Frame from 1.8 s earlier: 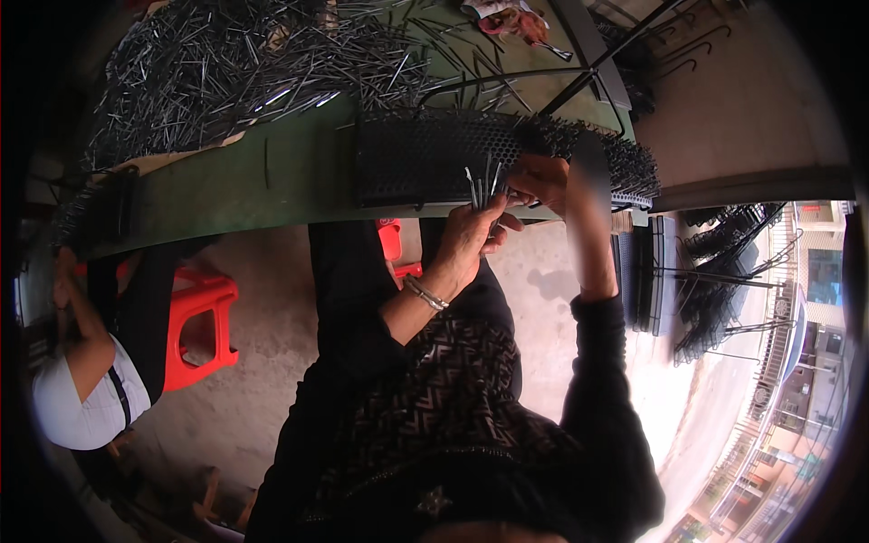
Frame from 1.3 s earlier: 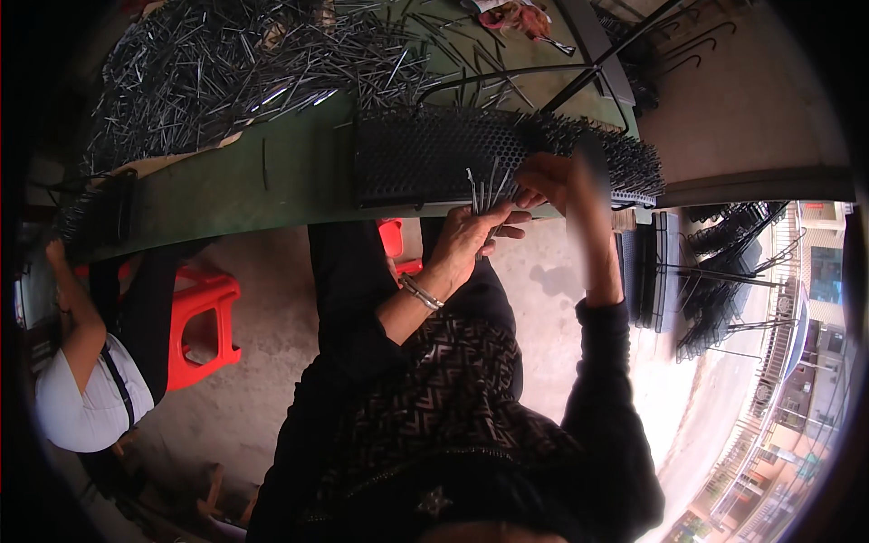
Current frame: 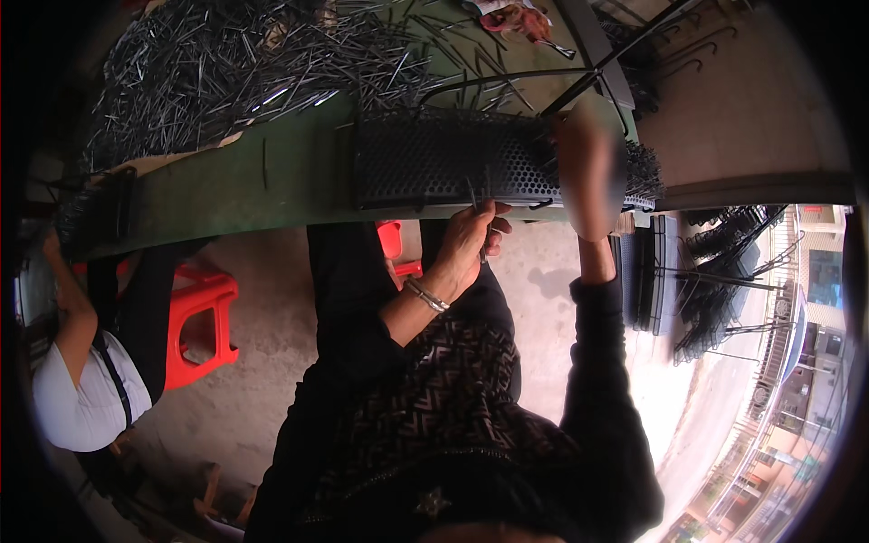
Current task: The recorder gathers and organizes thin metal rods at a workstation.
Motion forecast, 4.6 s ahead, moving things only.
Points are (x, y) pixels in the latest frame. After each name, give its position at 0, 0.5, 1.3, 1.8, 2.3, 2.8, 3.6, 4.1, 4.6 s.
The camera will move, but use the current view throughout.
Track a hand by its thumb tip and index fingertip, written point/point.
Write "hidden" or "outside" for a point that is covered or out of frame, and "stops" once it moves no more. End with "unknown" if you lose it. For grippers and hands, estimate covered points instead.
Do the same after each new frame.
small bunch of thin metal rods: (481, 195) (485, 196) (489, 197) (503, 200) (489, 198) (498, 201) (497, 204) (506, 199) (509, 203)
left hand: (491, 199)/(506, 212) (496, 197)/(511, 211) (501, 198)/(518, 209) (514, 205)/(528, 218) (501, 198)/(511, 212) (510, 203)/(524, 213) (509, 210)/(522, 215) (514, 204)/(529, 220) (517, 207)/(532, 224)
right hand: (560, 120)/(558, 118) (552, 120)/(548, 117) (532, 159)/(531, 150) (552, 172)/(542, 170) (575, 137)/(572, 137) (560, 137)/(563, 134) (574, 160)/(571, 161) (552, 152)/(553, 146) (587, 151)/(585, 147)

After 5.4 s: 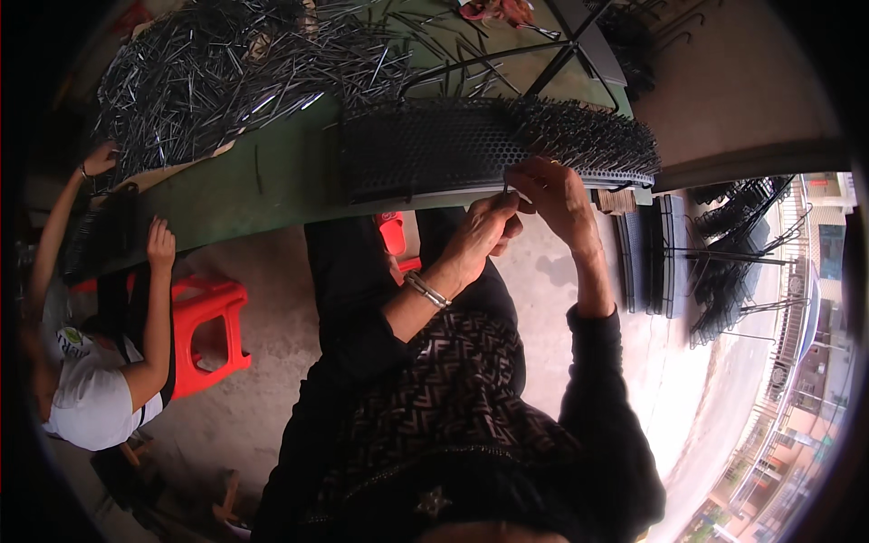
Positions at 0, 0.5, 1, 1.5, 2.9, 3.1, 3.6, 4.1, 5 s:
thick bundle of thin metal rods: hidden hidden hidden hidden (340, 68) (334, 64) (321, 44) (302, 50) (317, 66)
left hand: (520, 194)/(529, 213) (512, 202)/(524, 212) (410, 168)/(435, 185) (323, 117)/(310, 112) (326, 55)/(342, 58) (328, 51)/(343, 53) (330, 22)/(337, 30) (316, 40)/(320, 42) (326, 84)/(324, 88)
right hand: (519, 173)/(518, 165) (569, 124)/(571, 124) (545, 130)/(548, 132) (487, 150)/(486, 151) (352, 65)/(357, 67) (356, 55)/(360, 54) (347, 51)/(343, 36) (323, 64)/(316, 47) outside

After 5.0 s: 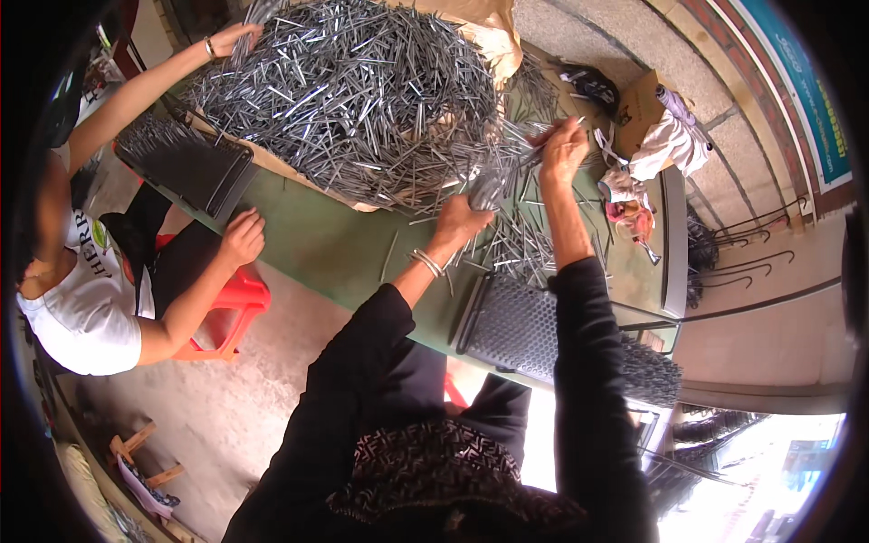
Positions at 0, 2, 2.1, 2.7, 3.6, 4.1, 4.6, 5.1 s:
thick bundle of thin metal rods: (486, 187) (436, 240) (436, 250) (426, 265) (430, 247) (432, 258) (430, 267) (528, 349)
left hand: (485, 212)/(479, 211) (456, 246)/(441, 220) (456, 253)/(444, 231) (444, 262)/(437, 253) (447, 258)/(434, 247) (448, 267)/(437, 255) (444, 249)/(447, 247) (544, 344)/(551, 337)
right hand: (562, 114)/(541, 127) (432, 216)/(434, 200) (430, 227)/(432, 212) (431, 249)/(427, 235) (516, 233)/(511, 225) (628, 305)/(624, 296) (632, 316)/(629, 309) (631, 323)/(632, 316)

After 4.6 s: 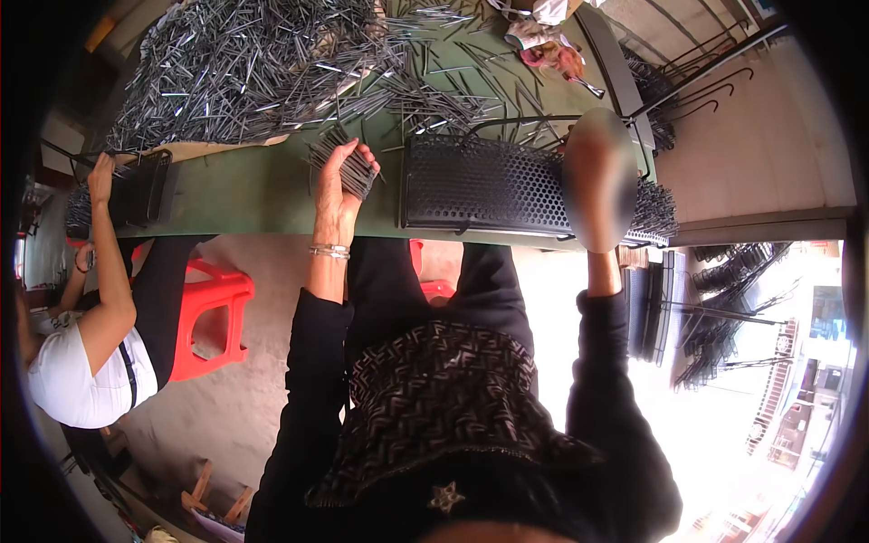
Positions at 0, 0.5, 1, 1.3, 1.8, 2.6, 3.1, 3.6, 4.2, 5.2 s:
thick bundle of thin metal rods: (348, 164) (469, 197) (493, 209) (505, 224) (504, 226) (500, 224) (504, 227) (505, 230) (498, 228) (506, 228)
left hand: (352, 141)/(357, 140) (482, 183)/(492, 177) (512, 201)/(517, 198) (529, 216)/(532, 212) (526, 220)/(526, 220) (517, 215)/(522, 218) (522, 219)/(523, 221) (526, 223)/(525, 224) stops
right hand: (576, 133)/(572, 128) (581, 143)/(580, 137) (562, 153)/(563, 144) (538, 191)/(534, 190) (546, 190)/(541, 191) (599, 161)/(595, 160) (585, 162)/(581, 161) (537, 204)/(531, 198) (605, 188)/(598, 186) (581, 170)/(582, 162)

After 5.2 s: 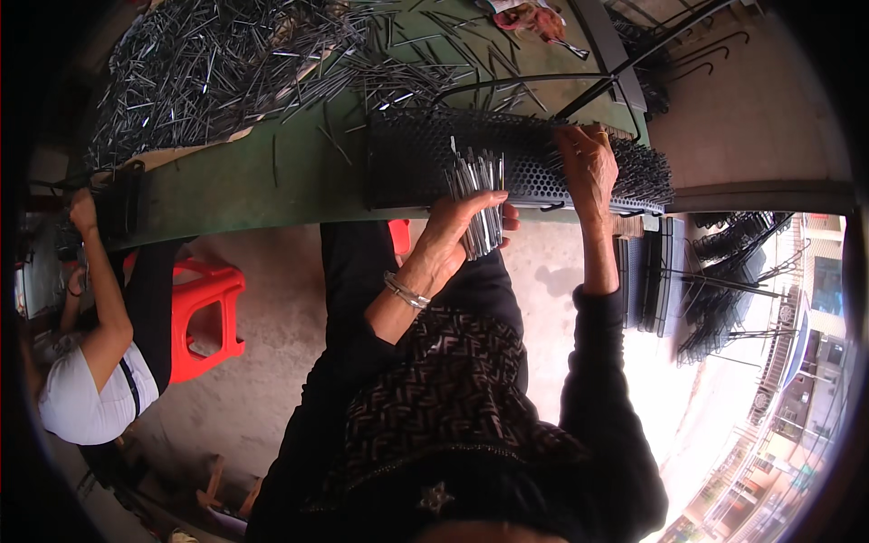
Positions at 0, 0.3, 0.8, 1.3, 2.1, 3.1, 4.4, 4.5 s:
right hand: (561, 134)/(561, 126) (521, 159)/(521, 164) (513, 177)/(512, 180) (550, 157)/(542, 153) (549, 104)/(547, 104) (516, 128)/(516, 130) (546, 119)/(544, 113) (543, 118)/(544, 111)

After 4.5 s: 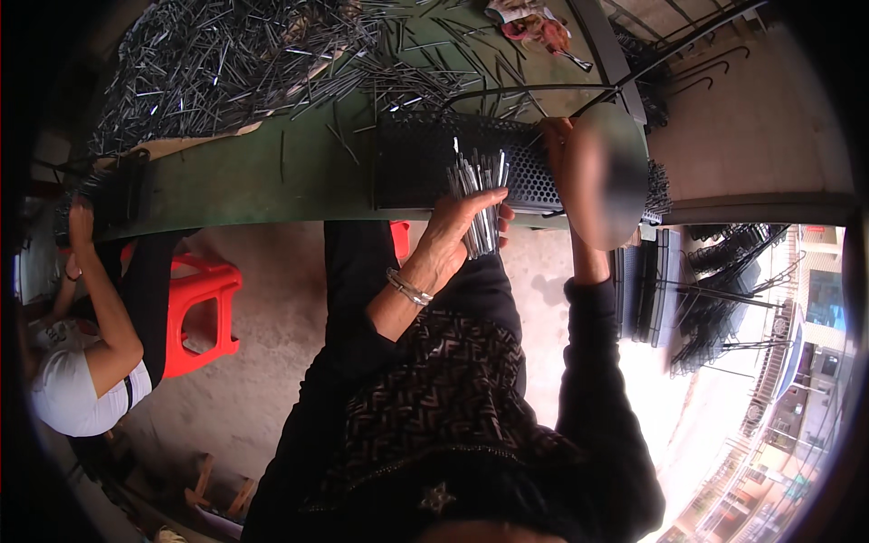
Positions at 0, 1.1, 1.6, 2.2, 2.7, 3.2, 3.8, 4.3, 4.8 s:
thick bundle of thin metal rods: (479, 201) (484, 218) (479, 210) (481, 209) (481, 210) (484, 212) (488, 220) stops
left hand: (502, 190)/(505, 195) (510, 206)/(511, 210) (502, 198)/(507, 204) (500, 196)/(509, 199) (502, 199)/(507, 202) (505, 200)/(509, 205) (514, 210)/(515, 210) (513, 216)/(513, 215) (515, 217)/(516, 216)
right hand: (549, 127)/(550, 120) (525, 179)/(521, 176) (587, 153)/(583, 150) (582, 145)/(580, 143) (570, 138)/(568, 137) (564, 145)/(565, 140) (523, 195)/(520, 193) (539, 186)/(529, 193) (542, 194)/(537, 195)

